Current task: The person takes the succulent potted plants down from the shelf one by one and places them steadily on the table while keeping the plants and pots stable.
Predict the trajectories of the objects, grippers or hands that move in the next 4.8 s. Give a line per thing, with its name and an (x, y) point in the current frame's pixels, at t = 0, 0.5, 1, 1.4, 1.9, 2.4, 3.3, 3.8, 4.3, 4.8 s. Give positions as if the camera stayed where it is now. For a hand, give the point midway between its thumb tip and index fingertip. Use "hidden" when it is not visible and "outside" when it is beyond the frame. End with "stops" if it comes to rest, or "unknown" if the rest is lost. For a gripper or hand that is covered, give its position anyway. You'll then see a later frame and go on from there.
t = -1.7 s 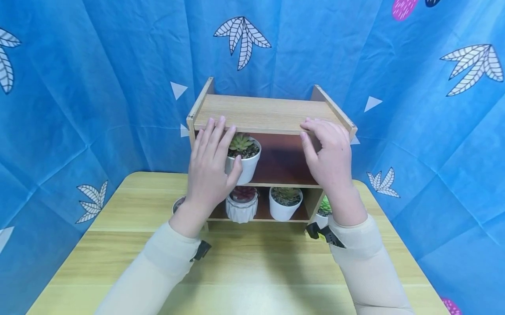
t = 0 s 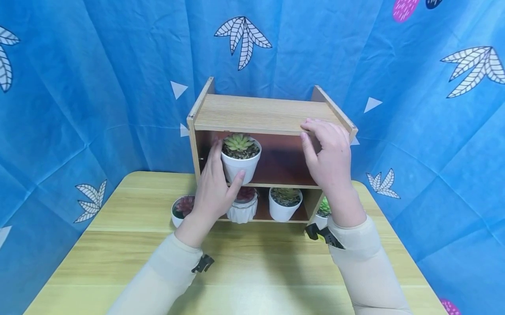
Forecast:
light green succulent in white pot: (241, 158) (240, 158) (240, 158) (240, 157) (239, 161) (236, 165) (227, 176) (221, 179) (215, 182) (209, 187)
left hand: (227, 155) (228, 152) (231, 150) (232, 149) (232, 152) (228, 157) (220, 169) (214, 173) (208, 177) (202, 182)

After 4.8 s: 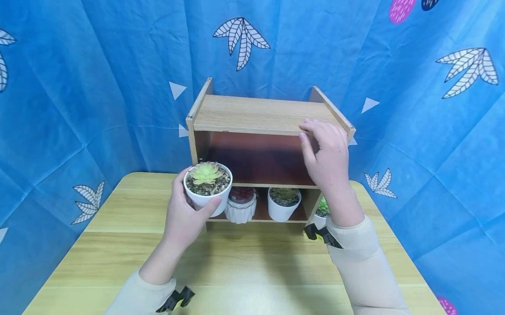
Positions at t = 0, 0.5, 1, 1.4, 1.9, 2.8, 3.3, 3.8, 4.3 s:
light green succulent in white pot: (208, 187) (202, 189) (197, 190) (190, 189) (176, 189) (155, 186) (151, 190) (149, 192) (148, 196)
left hand: (202, 183) (195, 186) (189, 186) (182, 186) (168, 185) (148, 183) (145, 186) (143, 190) (140, 195)

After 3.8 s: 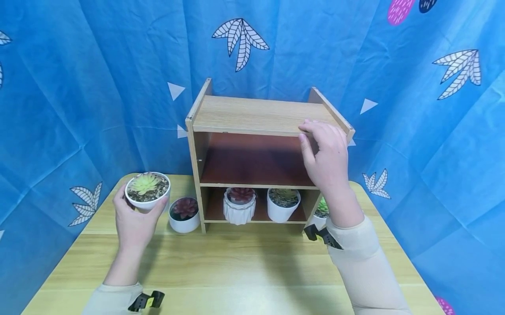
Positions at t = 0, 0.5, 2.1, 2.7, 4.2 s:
light green succulent in white pot: (148, 193) (146, 197) (151, 205) (152, 207) (151, 209)
left hand: (141, 191) (138, 196) (144, 202) (144, 205) (144, 209)

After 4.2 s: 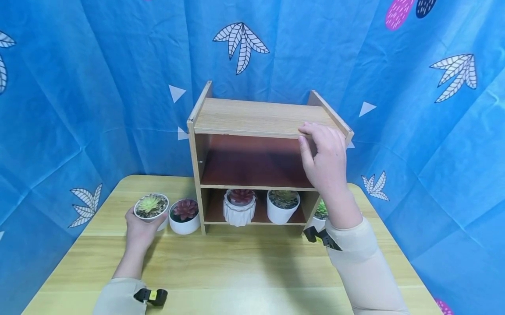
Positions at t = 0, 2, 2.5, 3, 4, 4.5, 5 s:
left hand: (145, 211) (147, 196) (151, 191) (156, 184) (173, 167) (187, 155) (196, 150)

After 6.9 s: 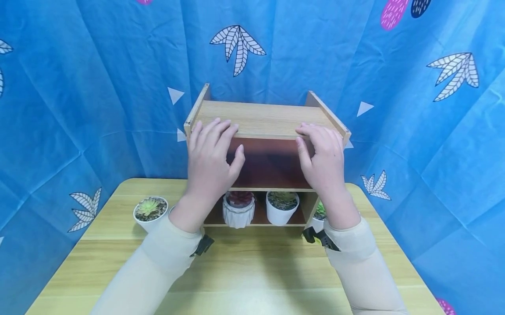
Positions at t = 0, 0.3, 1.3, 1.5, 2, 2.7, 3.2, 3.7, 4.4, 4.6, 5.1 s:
right hand: (295, 133) (294, 132) (297, 134) (299, 135) (302, 140) (308, 151) (308, 156) (307, 162) (301, 174) (300, 178) (301, 186)

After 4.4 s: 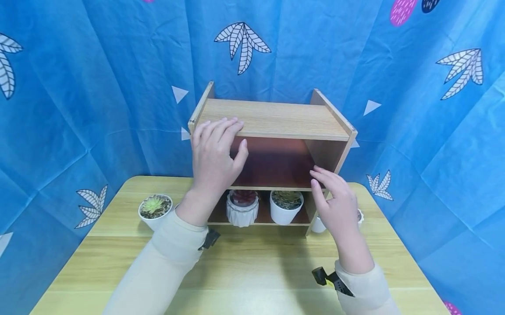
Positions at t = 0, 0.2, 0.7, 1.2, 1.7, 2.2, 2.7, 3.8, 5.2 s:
right hand: (309, 176) (308, 179) (309, 187) (310, 193) (308, 200) (302, 203) (299, 203) (287, 200) (289, 210)

